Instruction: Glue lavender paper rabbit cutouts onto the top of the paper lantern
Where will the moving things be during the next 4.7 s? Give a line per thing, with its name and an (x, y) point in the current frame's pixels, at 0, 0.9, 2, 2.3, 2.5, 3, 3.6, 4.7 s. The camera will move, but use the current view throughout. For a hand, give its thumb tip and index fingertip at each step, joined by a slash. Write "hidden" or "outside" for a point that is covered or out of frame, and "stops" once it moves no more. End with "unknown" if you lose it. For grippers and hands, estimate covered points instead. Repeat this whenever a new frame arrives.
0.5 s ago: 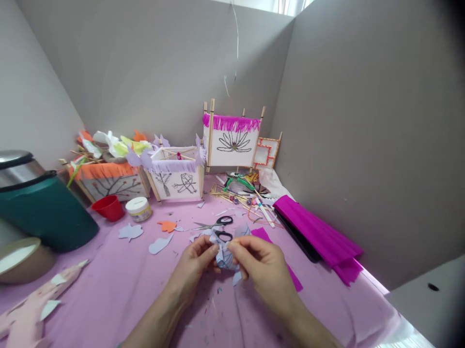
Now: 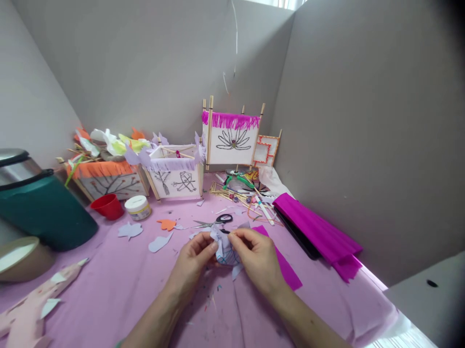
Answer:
lavender scrap paper with blue lines: (226, 248) (231, 252) (230, 249) (226, 254) (229, 259) (252, 270) (240, 283) (233, 256)
black-handled scissors: (217, 223) (217, 223) (217, 223) (217, 223) (217, 223) (217, 223) (217, 224) (205, 222)
left hand: (221, 242)/(221, 241) (224, 241)/(218, 249) (222, 237)/(220, 246) (210, 243)/(214, 240) (214, 248)/(217, 244) (210, 241)/(216, 244) (205, 229)/(211, 227) (209, 227)/(208, 234)
right hand: (231, 235)/(228, 242) (238, 224)/(240, 236) (238, 239)/(233, 218) (233, 249)/(222, 221) (224, 270)/(220, 235) (262, 273)/(247, 264) (249, 300)/(240, 289) (241, 276)/(239, 251)

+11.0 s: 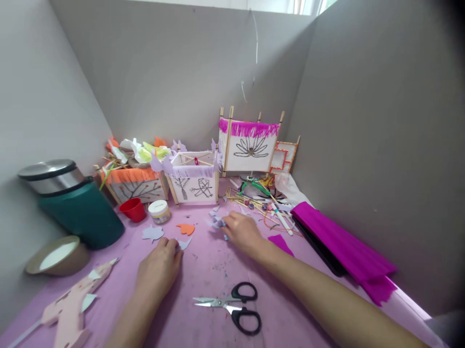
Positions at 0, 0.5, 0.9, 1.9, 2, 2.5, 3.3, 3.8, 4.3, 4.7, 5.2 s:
lavender scrap paper with blue lines: (217, 222) (208, 255) (231, 225) (260, 211) stops
orange paper cutout: (186, 229) (186, 229) (186, 229) (182, 229) (183, 229) (182, 229) (223, 223) (250, 220) stops
lavender paper rabbit cutout: (183, 245) (183, 242) (184, 244) (171, 254) (171, 254) (171, 254) (171, 254) (186, 250) (185, 253) (181, 256) (172, 258)
left hand: (177, 250)/(176, 253) (180, 250)/(180, 254) (175, 248)/(174, 251) (148, 242)/(151, 247) (138, 241)/(138, 241) (162, 246)/(161, 254) (159, 250)/(161, 247) (178, 254)/(180, 255) (176, 254)/(179, 257) (172, 251)/(175, 253) (177, 255)/(178, 254)
right hand: (221, 230)/(224, 230) (224, 248)/(226, 246) (236, 232)/(240, 231) (182, 252)/(184, 242) (182, 250)/(184, 247) (182, 230)/(186, 223) (238, 209)/(240, 208) (242, 185)/(241, 188) (262, 174)/(261, 177) (244, 194)/(243, 197) (193, 249)/(190, 248)

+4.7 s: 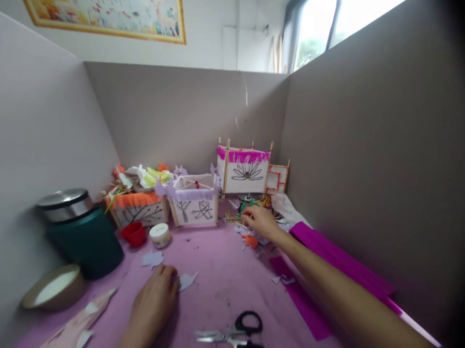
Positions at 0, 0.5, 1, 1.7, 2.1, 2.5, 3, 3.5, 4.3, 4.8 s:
lavender paper rabbit cutout: (187, 280) (180, 283) (180, 269) (185, 267) (187, 267) (189, 265) (188, 267) (188, 266) (187, 271) (184, 267)
left hand: (173, 278)/(176, 281) (179, 283)/(180, 282) (185, 270)/(188, 264) (186, 271)/(191, 264) (186, 271)/(194, 259) (186, 271)/(193, 262) (186, 271)/(194, 263) (187, 270)/(192, 262) (191, 274)/(190, 275) (195, 269)/(188, 272)
right hand: (243, 216)/(243, 219) (195, 275)/(192, 274) (196, 269)/(192, 265) (199, 266)/(196, 259) (200, 262)/(198, 256) (201, 263)/(198, 257) (201, 262)/(198, 258) (200, 264)/(197, 260) (197, 267)/(193, 266) (196, 270)/(197, 267)

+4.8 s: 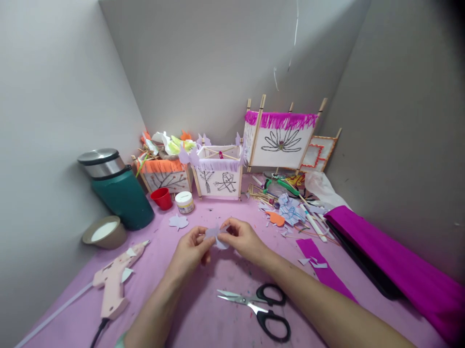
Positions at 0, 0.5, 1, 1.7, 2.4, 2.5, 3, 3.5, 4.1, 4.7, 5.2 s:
lavender paper rabbit cutout: (212, 233) (214, 235) (210, 236) (83, 308) (159, 295) (181, 268) (223, 240) stops
pink hot glue gun: (115, 273) (115, 273) (115, 273) (113, 273) (221, 222) (251, 221) (268, 241) (259, 247) stops
left hand: (218, 236)/(211, 237) (215, 234)/(211, 238) (210, 235)/(214, 235) (86, 314)/(94, 305) (163, 310)/(169, 322) (183, 276)/(186, 273) (208, 239)/(218, 240) (206, 240)/(214, 242) stops
right hand: (219, 237)/(220, 234) (220, 232)/(222, 234) (222, 236)/(221, 237) (112, 294)/(120, 285) (216, 241)/(213, 233) (249, 230)/(237, 230) (267, 260)/(251, 258) (256, 263)/(247, 272) (252, 263)/(261, 288) (252, 262)/(261, 284) (250, 264)/(263, 292)

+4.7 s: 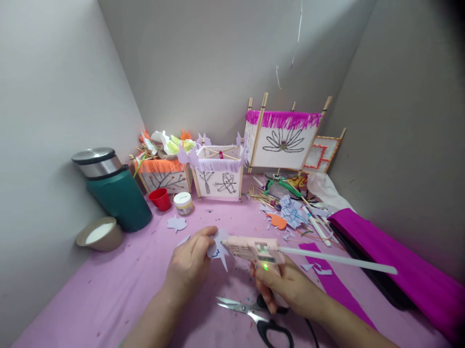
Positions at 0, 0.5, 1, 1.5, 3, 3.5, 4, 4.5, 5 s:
lavender paper rabbit cutout: (218, 246) (220, 244) (219, 244) (216, 215) (265, 103) (265, 103) (267, 101) (266, 105) (266, 105)
pink hot glue gun: (258, 251) (258, 253) (258, 249) (269, 232) hidden hidden (264, 231) (270, 234) (266, 237)
left hand: (205, 244)/(215, 248) (207, 244)/(216, 248) (205, 243)/(214, 247) (214, 216)/(209, 221) (265, 111)/(258, 106) (265, 106)/(261, 110) (267, 105)/(263, 107) (215, 158)/(214, 169) (179, 246)/(177, 244)
right hand: (252, 269)/(262, 293) (250, 271)/(264, 301) (251, 266)/(264, 296) (256, 242)/(259, 258) unknown

